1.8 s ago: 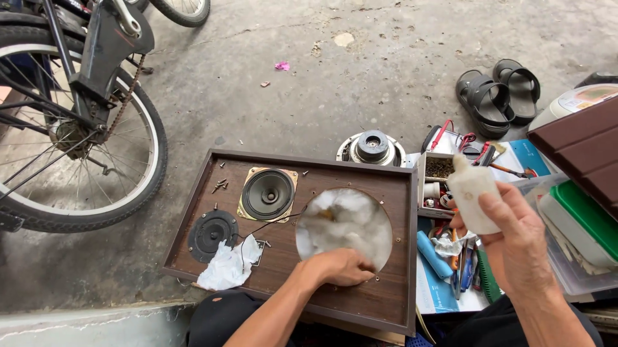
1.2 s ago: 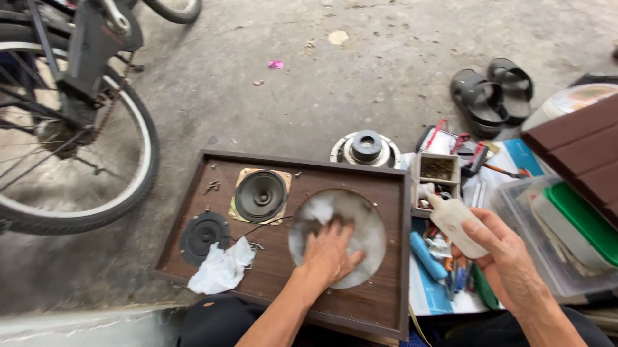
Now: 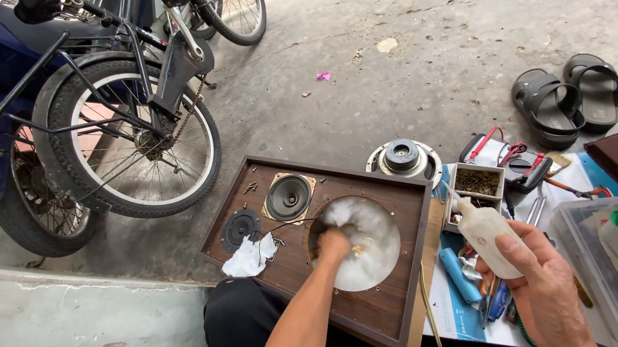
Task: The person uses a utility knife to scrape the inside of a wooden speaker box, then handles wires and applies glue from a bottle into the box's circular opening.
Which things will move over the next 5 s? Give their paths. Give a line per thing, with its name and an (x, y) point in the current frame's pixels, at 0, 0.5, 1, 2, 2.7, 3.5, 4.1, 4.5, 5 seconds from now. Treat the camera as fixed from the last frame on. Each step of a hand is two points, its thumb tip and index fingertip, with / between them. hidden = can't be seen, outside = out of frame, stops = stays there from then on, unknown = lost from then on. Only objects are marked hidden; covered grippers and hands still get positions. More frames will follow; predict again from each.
translucent glue bottle with nozzle: (492, 241) (487, 239) (483, 245) (472, 244) (474, 247) (471, 247) (464, 250) (459, 248) (453, 249)
white fluffy speaker stuffing: (357, 242) (360, 243) (360, 247) (359, 241) (359, 244) (357, 243) (361, 240) (346, 248) (342, 247)
left hand: (350, 249)/(339, 243) (344, 233)/(341, 239) (334, 229)/(327, 227) (328, 259)/(321, 246) (333, 263)/(328, 264) (329, 256)/(350, 240) (347, 264)/(349, 263) (367, 253)/(368, 223) (370, 251)/(364, 238)
right hand: (501, 234)/(496, 223) (493, 231)/(488, 221) (486, 233)/(486, 227) (472, 235)/(476, 226) (474, 241)/(480, 231) (469, 241)/(477, 231) (464, 247)/(468, 234) (465, 242)/(464, 231) (453, 250)/(463, 235)

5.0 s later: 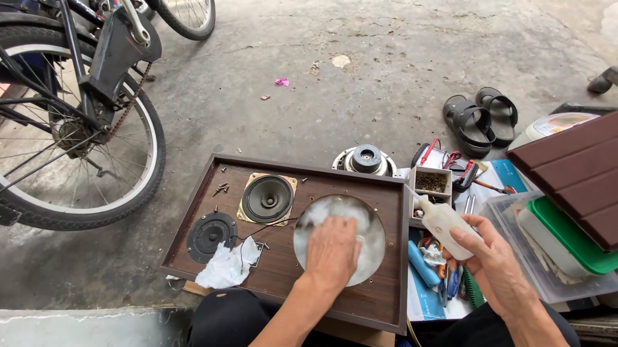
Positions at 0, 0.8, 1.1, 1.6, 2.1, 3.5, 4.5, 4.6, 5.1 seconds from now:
translucent glue bottle with nozzle: (448, 229) (445, 216) (441, 222) (446, 207) (439, 211) (424, 209) stops
left hand: (359, 243)/(352, 231) (375, 216)/(372, 210) (377, 207)/(375, 216) (361, 224)/(357, 217) (335, 242)/(338, 238) (356, 256)/(356, 249) (355, 257)/(355, 249) (355, 256)/(355, 249) (358, 261)/(357, 248)
right hand: (454, 229)/(452, 218) (454, 213)/(449, 207) (449, 214)/(447, 210) (456, 204)/(452, 203) (449, 202)/(445, 201) (419, 209)/(437, 203) stops

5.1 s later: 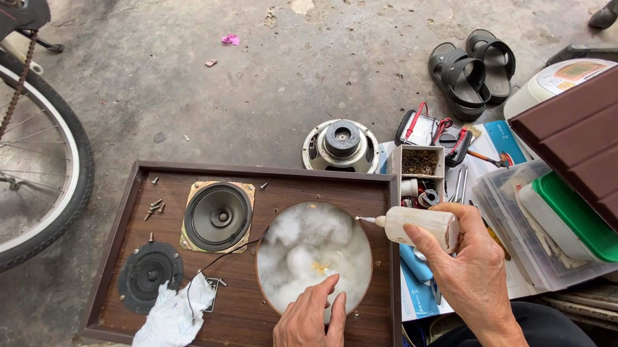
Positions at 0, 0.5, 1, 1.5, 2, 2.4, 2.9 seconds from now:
translucent glue bottle with nozzle: (418, 227) (427, 227) (425, 227) (424, 227) (432, 228) (433, 226) (494, 270)
left hand: (339, 291)/(337, 275) (363, 267)/(355, 243) (361, 267)/(346, 254) (363, 267)/(348, 256) (363, 266)/(349, 249) (361, 258)/(349, 239) (435, 250)/(444, 244)
right hand: (412, 231)/(435, 215) (422, 231)/(444, 214) (418, 231)/(441, 214) (418, 230)/(440, 214) (430, 222)/(448, 212) (434, 223)/(449, 211) (531, 255)/(489, 254)

